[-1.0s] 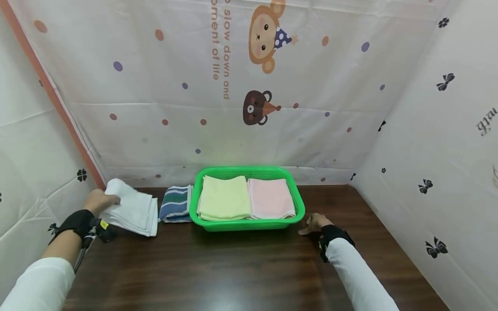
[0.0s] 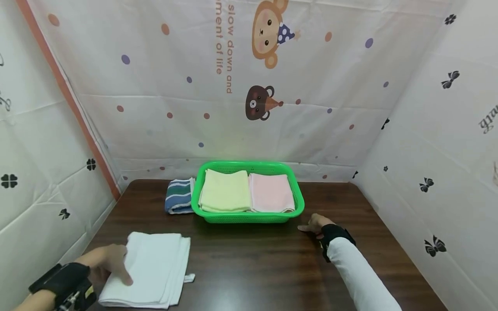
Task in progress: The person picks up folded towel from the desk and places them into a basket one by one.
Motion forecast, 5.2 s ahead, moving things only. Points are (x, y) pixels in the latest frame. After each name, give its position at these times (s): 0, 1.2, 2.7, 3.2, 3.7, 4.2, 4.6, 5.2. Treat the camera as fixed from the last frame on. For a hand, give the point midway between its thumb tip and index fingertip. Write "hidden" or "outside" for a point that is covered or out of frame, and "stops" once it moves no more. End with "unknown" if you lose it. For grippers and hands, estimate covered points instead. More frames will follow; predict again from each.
white folded towel: (150, 270) (244, 264) (244, 267) (245, 266) (243, 268) (244, 267) (247, 265) (249, 265)
left hand: (127, 273) (219, 273) (224, 267) (224, 270) (223, 272) (223, 257) (227, 259) (230, 256)
right hand: (307, 231) (256, 254) (263, 263) (262, 263) (266, 263) (269, 269) (267, 253) (269, 252)

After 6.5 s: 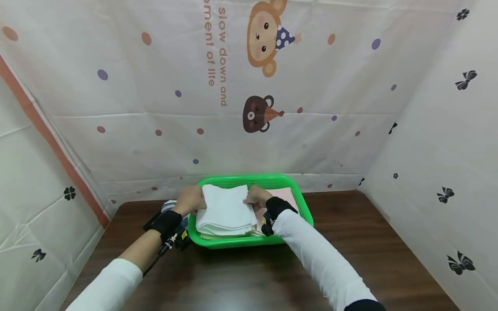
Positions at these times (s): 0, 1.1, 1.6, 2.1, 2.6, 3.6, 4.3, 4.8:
white folded towel: (226, 209) (224, 223) stops
blue and green striped towel: (170, 206) (177, 218) (156, 265) (184, 298) (242, 300) (255, 297) (257, 292) (266, 235)
left hand: (201, 209) (164, 221) (135, 268) (165, 297) (223, 302) (242, 300) (240, 285) (249, 226)
right hand: (244, 206) (319, 204) (332, 254) (320, 277) (273, 291) (262, 289) (268, 283) (282, 227)

